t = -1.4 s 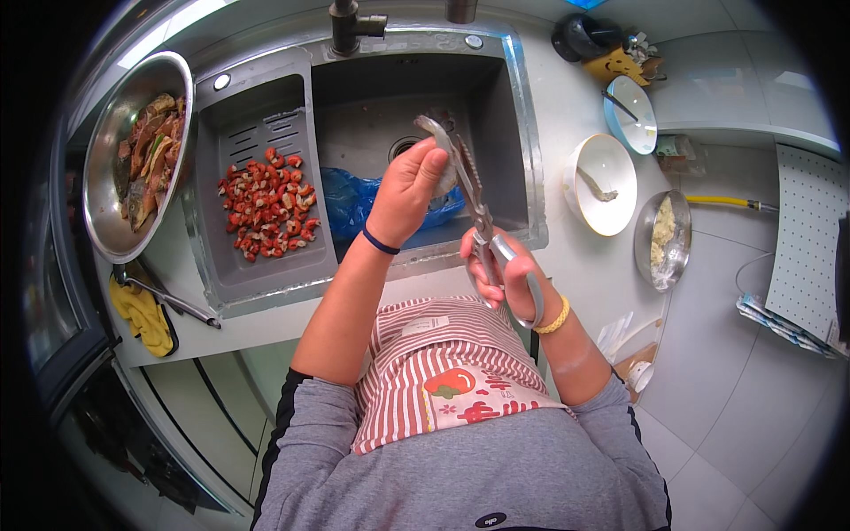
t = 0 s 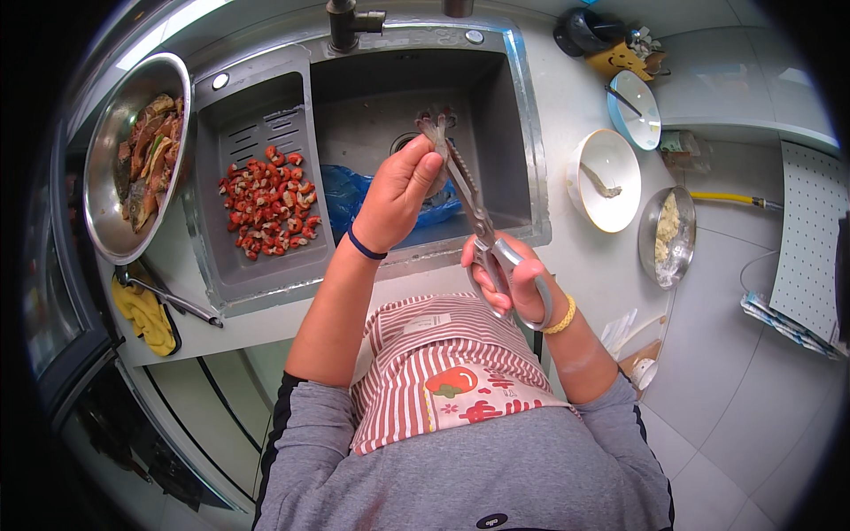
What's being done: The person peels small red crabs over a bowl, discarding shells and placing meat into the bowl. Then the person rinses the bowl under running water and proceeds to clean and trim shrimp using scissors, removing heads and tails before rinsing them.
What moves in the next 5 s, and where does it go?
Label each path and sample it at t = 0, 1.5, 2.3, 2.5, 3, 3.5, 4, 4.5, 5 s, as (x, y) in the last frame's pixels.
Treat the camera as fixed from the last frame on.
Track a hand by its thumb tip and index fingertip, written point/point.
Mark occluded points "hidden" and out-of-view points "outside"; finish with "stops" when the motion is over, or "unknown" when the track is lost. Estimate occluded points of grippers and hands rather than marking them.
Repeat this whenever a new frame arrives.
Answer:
raw gray shrimp: (437, 146) (426, 191) (448, 188) (454, 180) (466, 187) (425, 160) (410, 137) (415, 141) (426, 143)
silver kitchen scissors: (483, 231) (512, 197) (512, 176) (528, 173) (528, 153) (509, 160) (468, 220) (474, 218) (469, 206)
left hand: (439, 158)/(454, 156) (409, 145)/(440, 157) (406, 158)/(422, 164) (410, 158)/(427, 160) (439, 172)/(456, 173) (419, 162)/(439, 165) (402, 138)/(416, 132) (405, 148)/(417, 135) (423, 156)/(435, 136)
right hand: (549, 268)/(472, 266) (498, 215)/(501, 224) (474, 194)/(491, 182) (487, 184)/(501, 174) (496, 169)/(502, 159) (490, 169)/(475, 164) (480, 237)/(444, 233) (516, 227)/(448, 244) (499, 224)/(454, 240)

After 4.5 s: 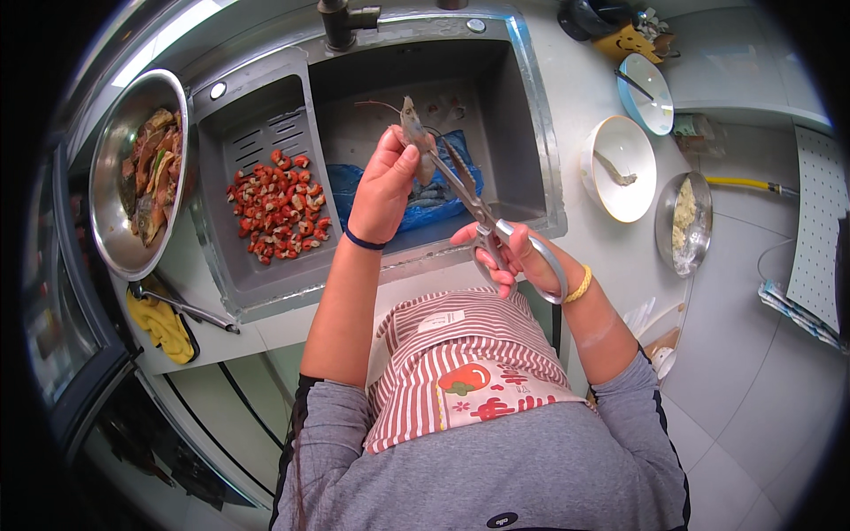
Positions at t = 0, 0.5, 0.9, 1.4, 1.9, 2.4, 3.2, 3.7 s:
raw gray shrimp: (420, 139) (432, 140) (426, 143) (425, 150) (414, 152) (406, 150) (411, 132) (408, 128)
silver kitchen scissors: (485, 218) (479, 206) (470, 206) (472, 206) (476, 195) (472, 184) (534, 78) (531, 72)
left hand: (410, 147)/(422, 133) (429, 155)/(441, 133) (410, 142)/(433, 135) (414, 147)/(434, 144) (427, 167)/(429, 161) (400, 145)/(419, 163) (408, 136)/(419, 134) (410, 133)/(410, 129)
right hand: (529, 228)/(460, 244) (510, 225)/(466, 239) (503, 223)/(459, 239) (498, 205)/(469, 245) (472, 196)/(484, 231) (472, 185)/(478, 220) (533, 103)/(547, 81) (536, 92)/(540, 67)

